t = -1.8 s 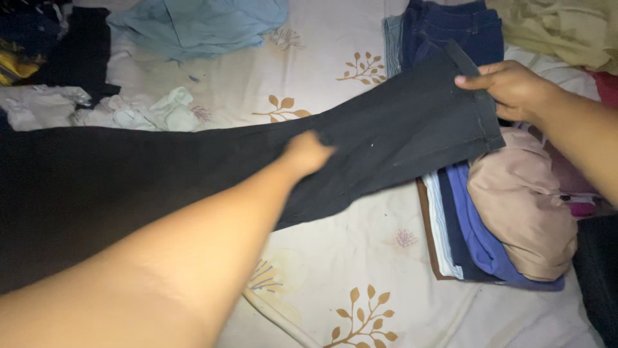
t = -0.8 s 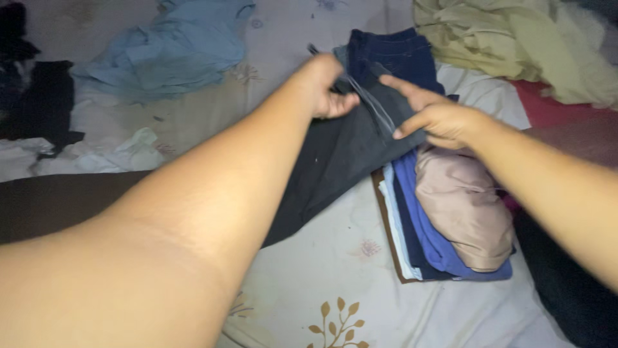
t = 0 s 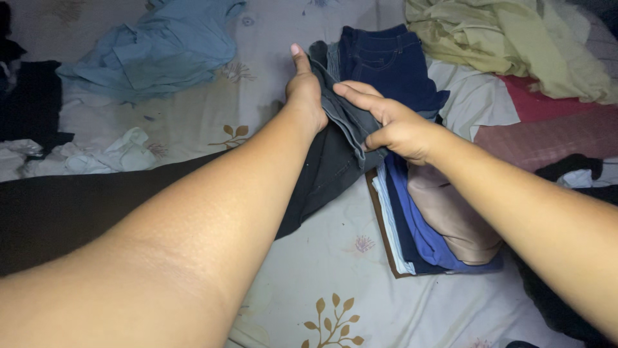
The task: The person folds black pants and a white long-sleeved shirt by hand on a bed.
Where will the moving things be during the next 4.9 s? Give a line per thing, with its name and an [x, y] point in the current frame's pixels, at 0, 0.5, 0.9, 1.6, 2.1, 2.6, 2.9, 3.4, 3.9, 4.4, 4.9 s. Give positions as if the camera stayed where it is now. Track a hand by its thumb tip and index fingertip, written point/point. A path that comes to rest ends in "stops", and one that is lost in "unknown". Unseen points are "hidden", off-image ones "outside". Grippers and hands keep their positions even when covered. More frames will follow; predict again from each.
black pants: [314, 184] [321, 179] [324, 187] [267, 196] [185, 208] [171, 217] [125, 216] [133, 203] [172, 215] [166, 212] [178, 217]
left hand: [299, 45]/[326, 70] [299, 42]/[312, 69] [379, 75]/[370, 97] [289, 97]/[292, 96] [144, 174]/[155, 174] [170, 229]/[142, 190] [186, 192]/[175, 153] [259, 106]/[240, 52] [228, 211]/[217, 180] [216, 217]/[201, 179] [236, 227]/[234, 197]
right hand: [371, 152]/[332, 89] [385, 148]/[361, 87] [376, 161]/[346, 107] [374, 134]/[358, 110] [277, 168]/[268, 162] [264, 215]/[266, 194] [273, 224]/[272, 228] [274, 163]/[277, 142] [288, 254]/[286, 241] [312, 187]/[322, 184] [314, 181]/[307, 178]

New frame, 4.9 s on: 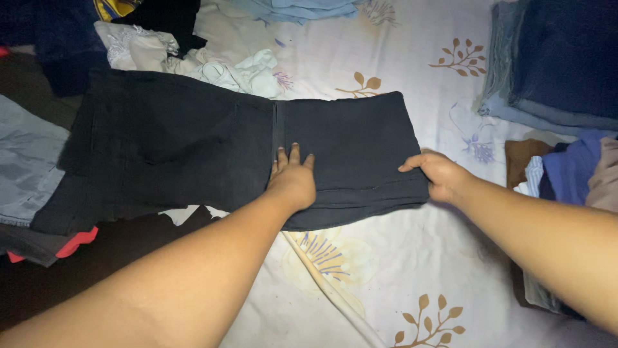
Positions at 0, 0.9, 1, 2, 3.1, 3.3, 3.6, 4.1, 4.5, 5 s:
black pants: [246, 150] [325, 170] [343, 171] [328, 139] [298, 165] [302, 171] [301, 172] [288, 144] [322, 67] outside
left hand: [302, 184]/[309, 151] [360, 212]/[362, 181] [365, 216]/[368, 195] [282, 108]/[274, 82] [339, 166]/[326, 116] [324, 211]/[326, 153] [294, 214]/[280, 143] [257, 124]/[261, 138] [278, 33]/[322, 38] outside
right hand: [403, 168]/[393, 161] [491, 184]/[479, 149] [515, 187]/[502, 152] [285, 165]/[266, 124] [359, 160]/[354, 161] [361, 167]/[360, 162] [358, 162]/[351, 165] [312, 143]/[305, 131] [385, 238]/[334, 160] unknown

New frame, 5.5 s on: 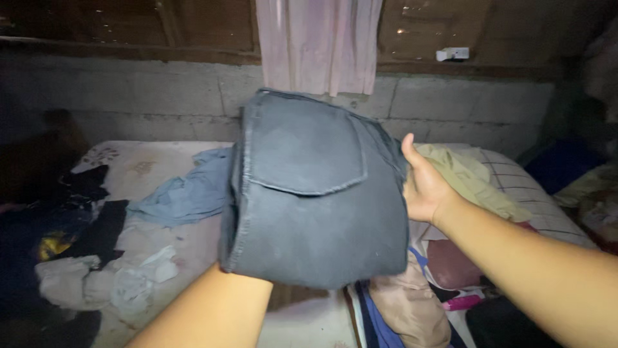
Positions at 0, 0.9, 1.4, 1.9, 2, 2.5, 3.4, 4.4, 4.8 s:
black pants: [317, 189] [383, 244] [383, 198] [364, 185] [357, 203] [355, 202] [352, 202] [362, 199] [362, 199]
left hand: [282, 178]/[306, 178] [347, 221]/[338, 195] [341, 174]/[327, 152] [333, 161]/[328, 154] [327, 174]/[311, 168] [334, 205]/[331, 186] [330, 235]/[332, 225] [231, 303]/[237, 299] [157, 324]/[156, 329]
right hand: [404, 136]/[366, 156] [424, 223]/[412, 224] [412, 171]/[407, 171] [397, 151]/[406, 143] [390, 168]/[400, 157] [373, 221]/[377, 203] [379, 243]/[378, 233] [320, 265]/[314, 264] [241, 276]/[236, 276]

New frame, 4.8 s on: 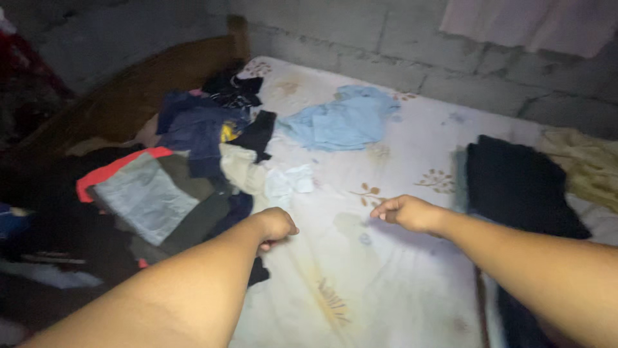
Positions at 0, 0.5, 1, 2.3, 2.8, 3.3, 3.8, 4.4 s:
white long-sleeved shirt with lace trim: [241, 169] [241, 169] [254, 189] [319, 117] [358, 56] [393, 29] outside [539, 40]
left hand: [296, 232]/[292, 237] [248, 205]/[243, 211] [256, 177]/[248, 174] [334, 38]/[348, 30] outside outside outside outside
right hand: [380, 220]/[372, 219] [295, 204]/[293, 205] [291, 215]/[289, 218] [353, 71]/[359, 46] outside outside outside outside

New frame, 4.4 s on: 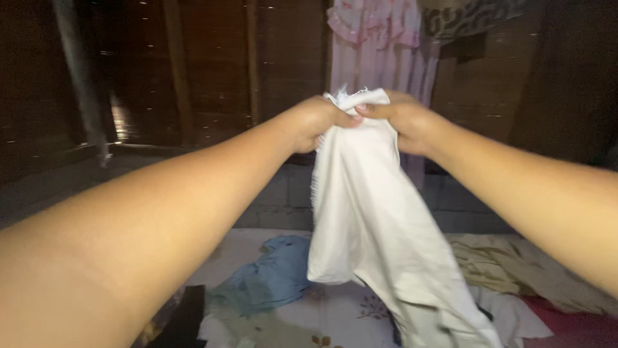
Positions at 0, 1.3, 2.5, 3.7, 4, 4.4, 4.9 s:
white long-sleeved shirt with lace trim: [372, 222] [355, 229] [353, 231] [335, 222] [325, 221] [363, 226] [361, 216]
left hand: [363, 114]/[365, 109] [362, 104]/[374, 117] [371, 137]/[360, 122] [287, 97]/[292, 92] [287, 97]/[287, 92] [283, 118]/[327, 104] [280, 112]/[310, 114]
right hand: [360, 106]/[348, 103] [351, 102]/[342, 106] [355, 118]/[347, 121] [421, 117]/[414, 131] [416, 104]/[418, 119] [430, 85]/[430, 99] [436, 114]/[427, 107]

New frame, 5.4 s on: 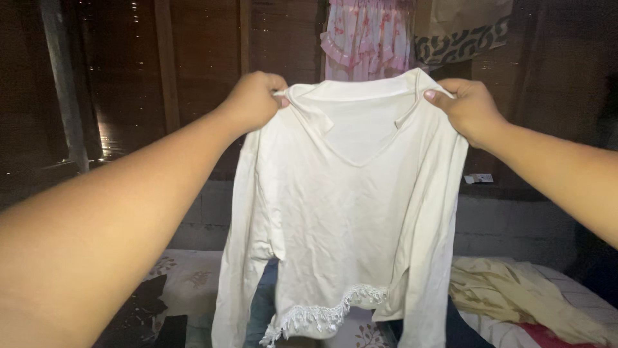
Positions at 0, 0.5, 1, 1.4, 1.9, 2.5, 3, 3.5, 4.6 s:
white long-sleeved shirt with lace trim: [343, 208] [356, 216] [321, 215] [338, 209] [354, 215] [354, 305] [379, 335] outside outside
left hand: [288, 104]/[289, 92] [256, 87]/[267, 87] [263, 88]/[259, 89] [263, 105]/[260, 104] [302, 100]/[297, 104] [319, 193]/[315, 197] [348, 275]/[343, 280] [219, 341]/[220, 342] outside
right hand: [425, 92]/[421, 94] [412, 114]/[413, 119] [424, 121]/[421, 125] [429, 122]/[426, 124] [450, 138]/[450, 141] [437, 216]/[439, 217] [445, 273]/[453, 270] [301, 265]/[306, 254] outside

